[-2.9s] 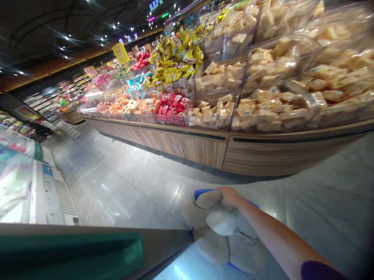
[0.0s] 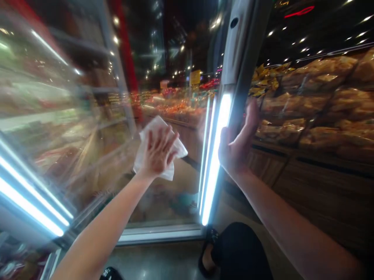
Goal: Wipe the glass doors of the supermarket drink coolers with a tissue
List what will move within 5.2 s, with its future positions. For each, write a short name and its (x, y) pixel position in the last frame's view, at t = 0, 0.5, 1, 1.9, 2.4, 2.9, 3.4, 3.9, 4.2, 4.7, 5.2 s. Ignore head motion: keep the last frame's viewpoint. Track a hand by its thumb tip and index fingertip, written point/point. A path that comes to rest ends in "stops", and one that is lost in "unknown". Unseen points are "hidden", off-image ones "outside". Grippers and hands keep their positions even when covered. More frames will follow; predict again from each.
white tissue: (159, 148) (179, 158) (200, 140) (164, 148) (137, 156) (159, 162) (191, 136) (196, 146) (182, 150) (150, 132) (119, 137)
glass cooler door with light strips: (146, 113) (151, 121) (153, 130) (146, 138) (144, 140) (148, 142) (151, 137) (152, 130) (146, 126) (138, 123) (140, 125)
left hand: (170, 154)/(173, 135) (154, 162)/(155, 140) (143, 157)/(138, 138) (117, 170)/(113, 152) (110, 166)/(102, 148) (122, 167)/(117, 146) (155, 162)/(157, 144) (154, 157)/(160, 137) (136, 154)/(137, 134) (113, 155)/(109, 137) (91, 157)/(80, 137)
right hand: (223, 130)/(244, 107) (154, 162)/(162, 134) (179, 157)/(172, 138) (148, 157)/(133, 147) (122, 167)/(106, 162) (149, 164)/(128, 156) (175, 156)/(169, 134) (178, 150)/(168, 132) (167, 150)/(150, 137) (135, 144)/(118, 128) (105, 152)/(79, 137)

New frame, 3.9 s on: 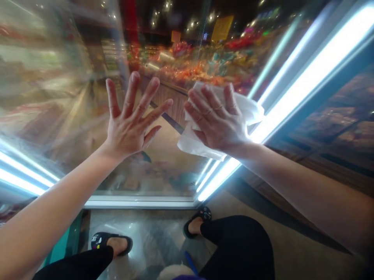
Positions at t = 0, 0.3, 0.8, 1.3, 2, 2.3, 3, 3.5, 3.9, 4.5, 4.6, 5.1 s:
white tissue: (219, 121) (199, 124) (158, 89) (109, 91) (84, 96) (117, 47) (221, 100) (197, 155) (201, 155) (189, 165) (198, 145) (193, 130)
glass cooler door with light strips: (155, 93) (140, 82) (116, 72) (108, 76) (117, 79) (132, 76) (127, 34) (145, 77) (151, 89) (137, 106) (133, 104) (126, 100)
left hand: (157, 128)/(172, 99) (133, 120)/(137, 88) (102, 118)/(92, 86) (69, 116)/(43, 78) (45, 126)/(7, 93) (63, 120)/(34, 87) (134, 107)/(135, 63) (143, 150)/(141, 130) (142, 159)/(135, 142) (129, 165)/(114, 148) (125, 166)/(109, 150) (123, 169)/(104, 153)
right hand: (190, 123)/(185, 92) (176, 120)/(157, 97) (133, 106)/(107, 74) (89, 111)/(43, 80) (68, 122)/(31, 102) (92, 100)/(50, 62) (196, 92)/(215, 39) (190, 145)/(202, 127) (188, 156)/(200, 142) (182, 157)/(189, 141) (185, 150)/(196, 132) (179, 130)/(180, 111)

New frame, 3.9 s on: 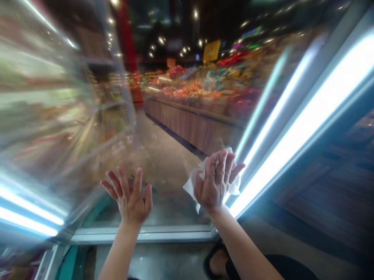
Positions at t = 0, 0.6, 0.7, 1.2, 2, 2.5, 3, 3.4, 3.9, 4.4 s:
white tissue: (212, 179) (199, 193) (207, 170) (199, 151) (197, 129) (180, 121) (159, 116) (152, 112) (111, 34) outside
glass cooler door with light strips: (152, 117) (139, 134) (136, 133) (129, 130) (133, 122) (129, 119) (114, 118) (98, 73) (72, 1) outside
left hand: (148, 186)/(140, 171) (134, 195)/(119, 179) (131, 196)/(113, 182) (128, 199)/(108, 186) (100, 207)/(73, 197) (68, 214)/(35, 201) unknown
right hand: (197, 179)/(208, 165) (191, 181)/(196, 166) (193, 174)/(202, 157) (184, 152)/(183, 134) (182, 125)/(183, 107) (165, 119)/(171, 104) (151, 114)/(149, 99) (149, 114)/(144, 93) (101, 45)/outside outside

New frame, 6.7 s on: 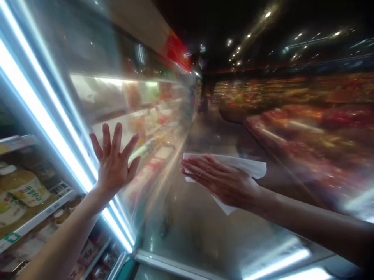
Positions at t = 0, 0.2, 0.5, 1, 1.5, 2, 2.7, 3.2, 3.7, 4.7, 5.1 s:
white tissue: (225, 177) (207, 157) (192, 155) (170, 178) (172, 129) (233, 124) outside (191, 168) (137, 162) (179, 182) (224, 184)
glass cooler door with light strips: (207, 140) (198, 139) (195, 140) (190, 142) (204, 128) (200, 115) (231, 110) (224, 129) (197, 131) (200, 132) (204, 125)
left hand: (138, 156)/(137, 135) (131, 162)/(128, 143) unknown
right hand: (204, 168)/(186, 156) (185, 161)/(164, 149) (166, 167)/(148, 153) (164, 169)/(136, 163) (153, 138)/(130, 124) (201, 131)/(182, 116) (306, 90)/(353, 15) (195, 178)/(209, 160) (234, 175)/(258, 160) (240, 179)/(266, 165) (294, 192)/(321, 176)

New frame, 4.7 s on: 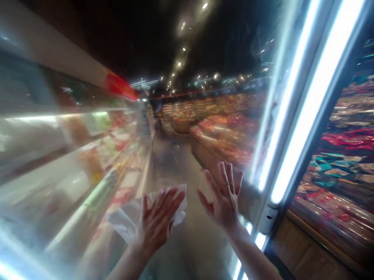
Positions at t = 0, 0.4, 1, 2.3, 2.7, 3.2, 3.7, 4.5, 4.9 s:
white tissue: (148, 215) (188, 197) (166, 185) (29, 164) (59, 188) (108, 227) (148, 216) (189, 221) (165, 215)
glass cooler door with light strips: (155, 156) (157, 149) (171, 145) (130, 156) (131, 161) (149, 165) (166, 168) (171, 164) (173, 164)
left hand: (176, 207)/(185, 190) (212, 194)/(227, 178) (187, 176)/(197, 155) (78, 169)/(55, 139) (97, 185)/(72, 164) (133, 210)/(121, 194) (173, 217)/(171, 197) (198, 224)/(219, 218) (173, 225)/(192, 215)
right hand: (198, 187)/(206, 171) (231, 183)/(236, 168) (201, 155)/(206, 131) (125, 152)/(114, 118) (126, 162)/(122, 129) (149, 177)/(147, 151) (200, 190)/(208, 171) (231, 199)/(239, 184) (224, 201)/(235, 183)

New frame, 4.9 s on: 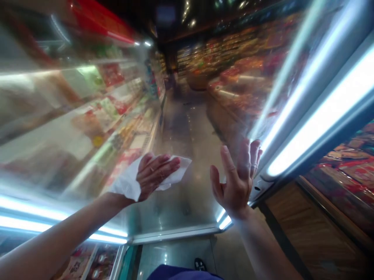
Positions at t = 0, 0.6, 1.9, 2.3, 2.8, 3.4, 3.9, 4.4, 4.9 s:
white tissue: (149, 177) (107, 189) (75, 189) (130, 192) (140, 165) (151, 174) (142, 168) (136, 167) (169, 185)
glass cooler door with light strips: (155, 128) (143, 141) (130, 143) (142, 135) (149, 134) (150, 135) (151, 130) (153, 130) (163, 131)
left hand: (157, 184)/(175, 177) (118, 188)/(113, 175) (107, 183)/(74, 177) (149, 183)/(132, 170) (170, 166)/(149, 151) (172, 175)/(155, 160) (158, 177)/(150, 160) (147, 172)/(142, 155) (185, 185)/(179, 166)
right hand: (211, 167)/(222, 149) (159, 176)/(147, 164) (142, 178)/(130, 168) (170, 172)/(165, 160) (187, 170)/(189, 159) (188, 168)/(184, 159) (208, 179)/(203, 174) (234, 187)/(236, 194) (208, 202)/(198, 195)

